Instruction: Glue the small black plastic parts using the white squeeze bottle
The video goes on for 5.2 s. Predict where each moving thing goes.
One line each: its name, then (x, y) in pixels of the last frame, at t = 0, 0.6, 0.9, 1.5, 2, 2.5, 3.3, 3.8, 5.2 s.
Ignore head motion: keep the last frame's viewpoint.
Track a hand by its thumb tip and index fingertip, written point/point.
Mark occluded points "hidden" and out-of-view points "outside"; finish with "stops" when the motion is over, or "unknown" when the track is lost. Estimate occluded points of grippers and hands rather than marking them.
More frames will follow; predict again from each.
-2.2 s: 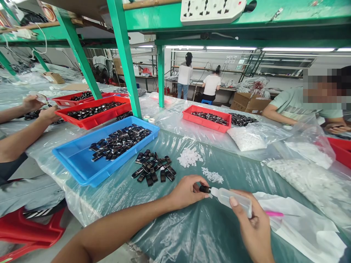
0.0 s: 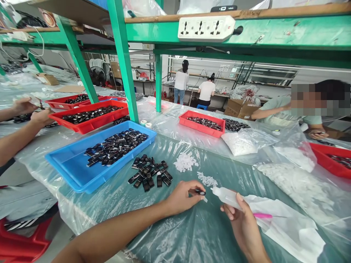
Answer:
white squeeze bottle: (229, 198) (224, 200) (221, 203) (233, 186) (233, 191) stops
small black plastic part: (196, 192) (198, 191) (198, 192) (197, 192) (200, 195) (203, 199) stops
pink-handled needle tool: (263, 216) (263, 216) (263, 216) (263, 216) (259, 212) (257, 209) (245, 215) (240, 216) (257, 215)
left hand: (205, 197)/(207, 194) (203, 197)/(202, 192) (201, 198)/(201, 193) (205, 199)/(204, 194) (207, 201)/(206, 199) (208, 206)/(209, 202) (209, 207)/(212, 203) (208, 206)/(211, 204) (207, 203)/(211, 202)
right hand: (236, 194)/(228, 196) (227, 197)/(221, 195) (222, 201)/(221, 198) (233, 192)/(235, 183) (234, 198)/(240, 190) (262, 211)/(257, 212) (237, 215)/(236, 211) (232, 217)/(231, 213) (247, 209)/(243, 199)

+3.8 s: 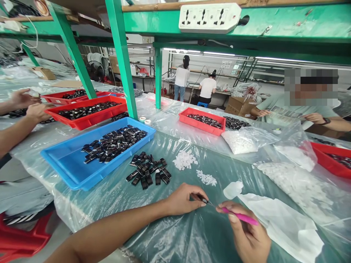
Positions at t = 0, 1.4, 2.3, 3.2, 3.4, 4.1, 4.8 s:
small black plastic part: (201, 198) (201, 196) (198, 186) (203, 194) (204, 195) (203, 191) (201, 188)
pink-handled needle tool: (240, 216) (257, 216) (254, 210) stops
left hand: (207, 205)/(210, 202) (205, 202)/(209, 201) (201, 183)/(203, 187) (207, 197)/(210, 199) (208, 201)/(212, 203) (205, 192)/(205, 203) (205, 190)/(206, 197)
right hand: (231, 217)/(230, 213) (247, 209)/(243, 199) (205, 204)/(197, 198) (216, 197)/(212, 190) (213, 200)/(210, 193) (209, 203)/(205, 188) (208, 195)/(208, 185)

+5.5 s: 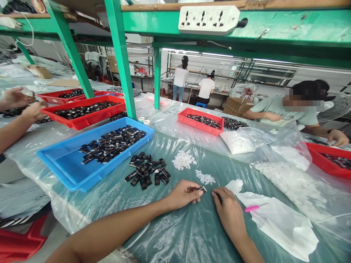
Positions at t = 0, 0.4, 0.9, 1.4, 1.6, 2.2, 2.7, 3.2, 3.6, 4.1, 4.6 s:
small black plastic part: (201, 189) (201, 193) (204, 196) (205, 198) (202, 199) (142, 122) hidden hidden hidden hidden hidden
small black plastic part: hidden hidden hidden hidden hidden hidden hidden (176, 161) (187, 169) (185, 175) (190, 178)
left hand: (205, 192)/(206, 197) (207, 199)/(210, 197) (208, 202)/(212, 204) (209, 201)/(212, 208) (209, 203)/(209, 209) (147, 123)/(147, 119) (161, 160)/(162, 161) (179, 157)/(182, 159) (187, 163)/(195, 165) (187, 168)/(189, 172) (193, 179)/(196, 177)
right hand: (215, 193)/(211, 194) (218, 194)/(211, 191) (214, 195)/(209, 194) (213, 196)/(210, 193) (212, 197)/(210, 191) (212, 197)/(206, 196) (210, 198)/(204, 199) (210, 200)/(204, 201) (209, 199)/(203, 201) (206, 198)/(202, 201) unknown

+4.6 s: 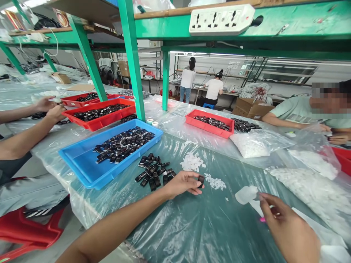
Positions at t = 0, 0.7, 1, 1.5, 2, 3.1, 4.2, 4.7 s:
white squeeze bottle: (246, 194) (244, 194) (242, 200) (236, 203) (233, 207) (232, 209) (235, 213) (234, 210)
small black plastic part: (201, 181) (208, 200) (206, 200) stops
left hand: (204, 183)/(206, 181) (209, 206)/(217, 200) (210, 206)/(217, 201) (212, 204)/(212, 197) (211, 204)/(212, 197) (209, 204)/(210, 198) (210, 206)/(215, 200) (210, 206)/(213, 198)

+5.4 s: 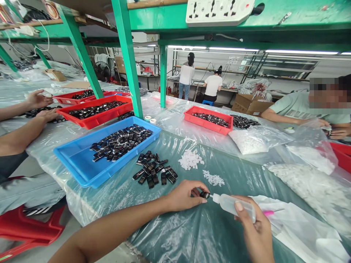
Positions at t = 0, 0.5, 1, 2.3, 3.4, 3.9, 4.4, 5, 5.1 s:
right hand: (236, 203)/(233, 200) (229, 208)/(231, 202) (230, 207)/(230, 203) (228, 209)/(230, 206) (227, 210)/(230, 203) (232, 206)/(233, 202) (230, 208)/(230, 202) (238, 204)/(234, 200) (237, 204)/(234, 200)

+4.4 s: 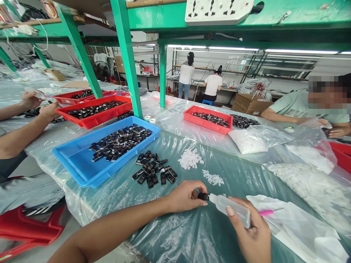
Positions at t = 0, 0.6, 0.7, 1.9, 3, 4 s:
white squeeze bottle: (231, 209) (237, 207) (237, 207) (233, 211) (250, 189) (240, 191)
right hand: (229, 208)/(230, 202) (237, 203)/(233, 199) (236, 204)/(233, 200) (230, 209)/(233, 205) (251, 194)/(247, 188) (237, 195)/(239, 183)

